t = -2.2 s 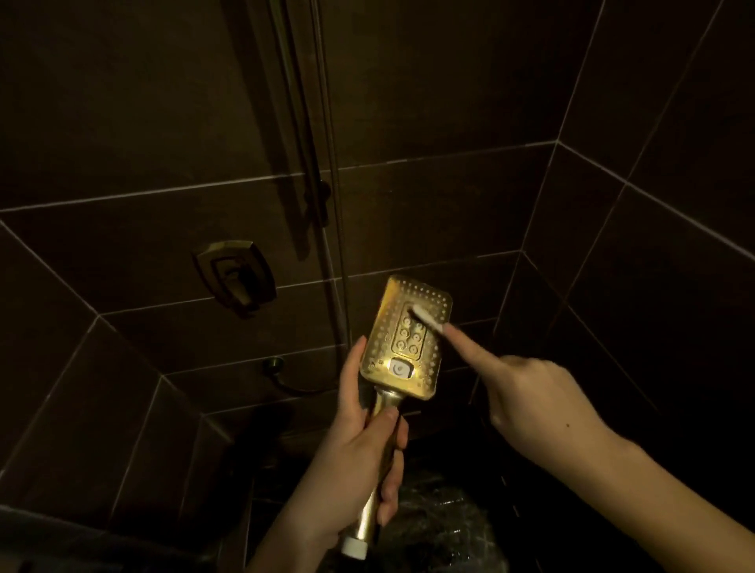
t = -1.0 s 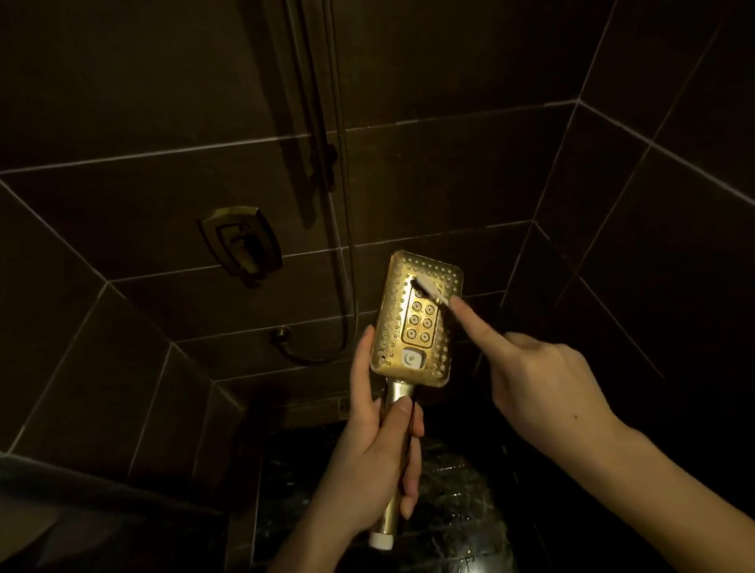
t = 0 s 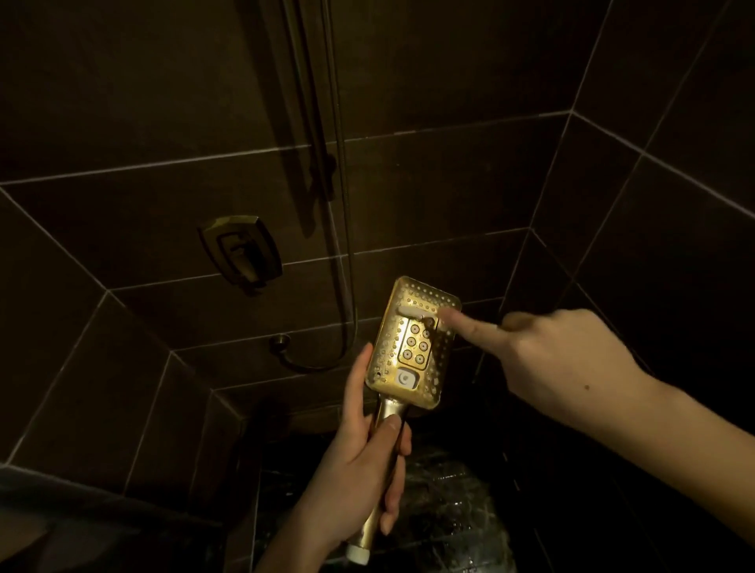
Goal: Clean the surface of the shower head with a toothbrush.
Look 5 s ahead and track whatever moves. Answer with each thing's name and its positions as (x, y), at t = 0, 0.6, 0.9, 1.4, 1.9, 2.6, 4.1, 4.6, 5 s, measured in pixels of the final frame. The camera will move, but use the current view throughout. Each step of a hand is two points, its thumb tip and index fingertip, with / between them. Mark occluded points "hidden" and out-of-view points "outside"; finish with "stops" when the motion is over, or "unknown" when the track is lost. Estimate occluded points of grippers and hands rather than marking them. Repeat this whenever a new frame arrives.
gold handheld shower head: (398, 391) (399, 384) (408, 383) (413, 381) (425, 390) hidden (395, 376) (399, 384) (407, 382)
white toothbrush: (439, 315) (433, 332) (445, 342) (461, 343) (466, 294) (433, 301) (397, 320) (436, 292) (420, 290)
left hand: (401, 409)/(368, 342) (407, 404)/(367, 336) (415, 406)/(378, 336) (419, 400)/(381, 336) (437, 411)/(397, 348) unknown
right hand: (495, 340)/(440, 282) (484, 384)/(438, 307) (485, 382)/(467, 308) (500, 392)/(486, 312) (491, 349)/(479, 271) (447, 361)/(461, 280) (411, 379)/(421, 299) (438, 350)/(452, 273) (423, 350)/(431, 271)

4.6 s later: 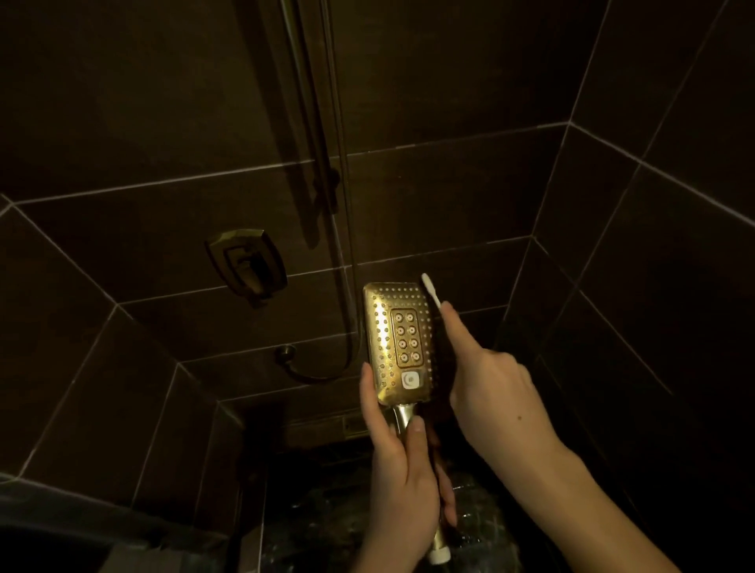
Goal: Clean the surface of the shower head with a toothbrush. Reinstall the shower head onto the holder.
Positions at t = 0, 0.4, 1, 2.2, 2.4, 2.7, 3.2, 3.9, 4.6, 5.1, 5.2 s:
gold handheld shower head: (403, 395) (412, 393) (424, 390) (637, 423) outside outside outside (287, 237) outside outside outside
white toothbrush: (439, 304) (423, 302) (468, 299) outside outside outside outside hidden hidden hidden hidden
dark shower hose: (352, 248) (352, 248) (352, 248) (352, 248) (352, 248) (352, 248) (352, 248) (352, 248) (313, 16) outside outside
right hand: (441, 360)/(454, 285) (427, 360)/(433, 283) (477, 355)/(481, 279) outside outside outside outside (371, 231)/(370, 201) outside outside outside

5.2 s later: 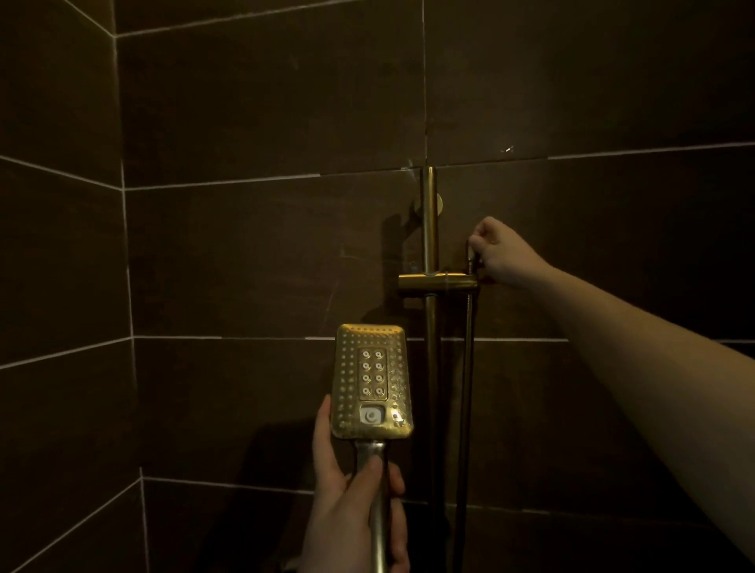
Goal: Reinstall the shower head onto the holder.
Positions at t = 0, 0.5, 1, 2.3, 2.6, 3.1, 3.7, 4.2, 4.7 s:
gold handheld shower head: (372, 431) (331, 445) outside outside outside outside outside outside outside
dark shower hose: (466, 425) (489, 446) outside outside outside outside outside outside outside
left hand: (380, 456)/(330, 386) (345, 469)/(287, 405) outside outside outside outside outside outside outside
right hand: (470, 235)/(468, 242) (485, 227)/(484, 236) outside outside outside outside outside outside outside

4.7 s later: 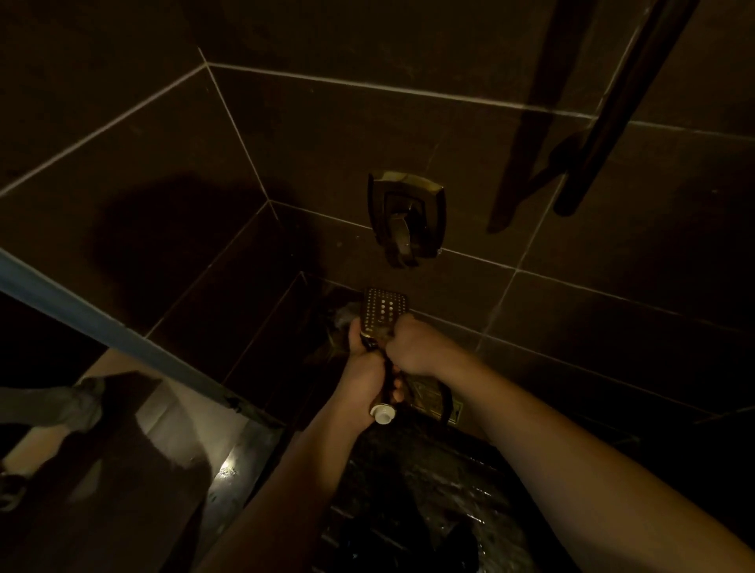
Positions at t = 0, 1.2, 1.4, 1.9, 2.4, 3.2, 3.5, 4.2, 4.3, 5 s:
gold handheld shower head: (377, 331) (393, 348) (393, 352) (390, 349) (391, 349) (367, 332) (327, 329) (300, 332) (299, 333) (284, 276)
dark shower hose: (446, 408) (473, 392) (466, 393) (474, 416) (467, 391) (453, 373) (428, 359) (435, 343) (434, 346) (402, 387)
metal faucet lever: (401, 237) (401, 237) (401, 237) (401, 237) (401, 237) (401, 237) (401, 237) (398, 232) (398, 232) (395, 210)
left hand: (388, 344)/(370, 314) (396, 360)/(374, 307) (395, 364)/(374, 310) (393, 357)/(368, 309) (393, 360)/(371, 309) (368, 338)/(342, 296) (329, 339)/(298, 301) (302, 345)/(270, 304) (301, 347)/(269, 305) (306, 275)/(314, 274)
right hand: (388, 338)/(390, 345) (418, 312)/(434, 300) (407, 314)/(420, 303) (405, 343)/(409, 341) (406, 313)/(416, 298) (410, 295)/(419, 301) (404, 279)/(408, 280) (399, 265)/(402, 273) (401, 264)/(403, 272) (391, 307)/(401, 306)

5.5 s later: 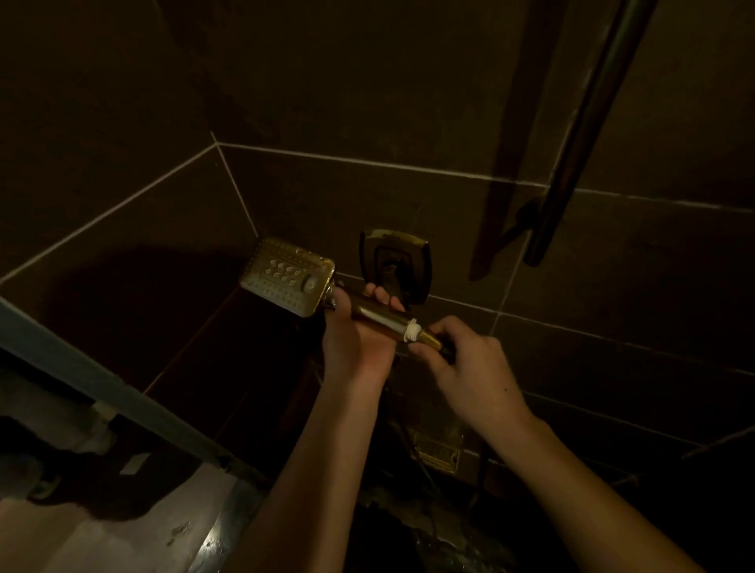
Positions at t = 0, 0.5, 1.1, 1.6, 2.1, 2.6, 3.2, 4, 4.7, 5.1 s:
gold handheld shower head: (322, 292) (342, 264) (358, 272) (350, 263) (327, 258) (320, 254) (361, 219) (353, 215) (361, 225) (358, 224)
dark shower hose: (478, 484) (475, 435) (502, 483) (453, 466) (464, 501) (444, 490) (449, 478) (453, 494) (449, 499) (439, 501)
left hand: (346, 288)/(370, 284) (369, 264)/(370, 256) (379, 271)/(391, 266) (374, 266)/(388, 257) (385, 250)/(381, 255) (391, 268)/(381, 279) (374, 236)/(398, 233) (372, 243)/(400, 234) (370, 254)/(396, 245) (390, 239)/(381, 230)
right hand: (413, 347)/(420, 338) (437, 332)/(444, 323) (440, 341)/(448, 328) (433, 340)/(436, 340) (415, 352)/(421, 344) (407, 352)/(410, 358) (424, 326)/(417, 334) (422, 336)/(417, 343) (416, 350)/(408, 359) (409, 357)/(400, 365)

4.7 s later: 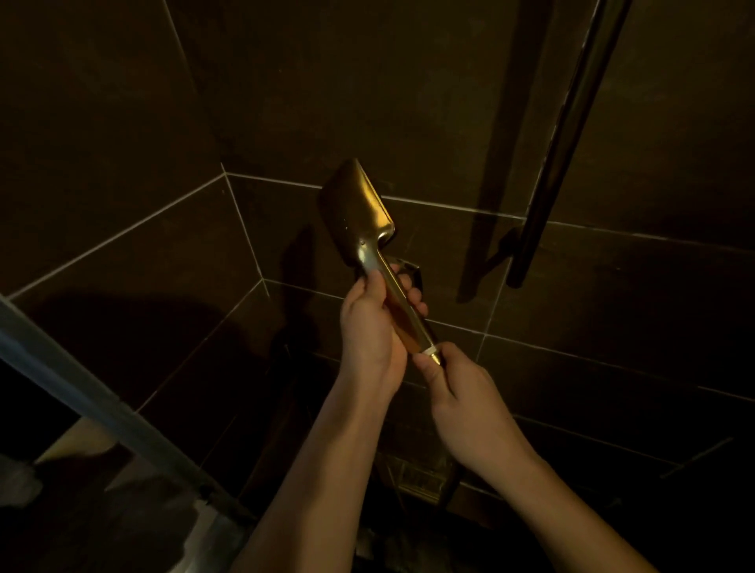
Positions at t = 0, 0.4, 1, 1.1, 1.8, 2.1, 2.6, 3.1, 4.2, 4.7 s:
gold handheld shower head: (368, 246) (367, 244) (344, 253) (363, 251) (374, 238) (351, 244) (369, 237) (365, 236) (360, 250) (356, 279)
dark shower hose: (448, 488) (440, 489) (440, 490) (441, 491) (440, 487) (448, 490) (441, 488) (437, 475) (446, 484) (457, 511)
left hand: (376, 270)/(397, 263) (394, 257)/(386, 250) (387, 255)/(381, 252) (378, 260)/(383, 248) (393, 257)/(405, 244) (401, 248)/(385, 248) (375, 250)/(386, 248) (375, 254)/(390, 243) (366, 272)/(380, 257) (400, 284)/(374, 273)
right hand: (417, 355)/(409, 363) (411, 360)/(403, 368) (409, 360)/(401, 373) (415, 354)/(406, 363) (417, 354)/(411, 362) (408, 357)/(402, 367) (404, 354)/(394, 364) (416, 347)/(408, 355) (412, 349)/(414, 358) (403, 384)/(412, 385)

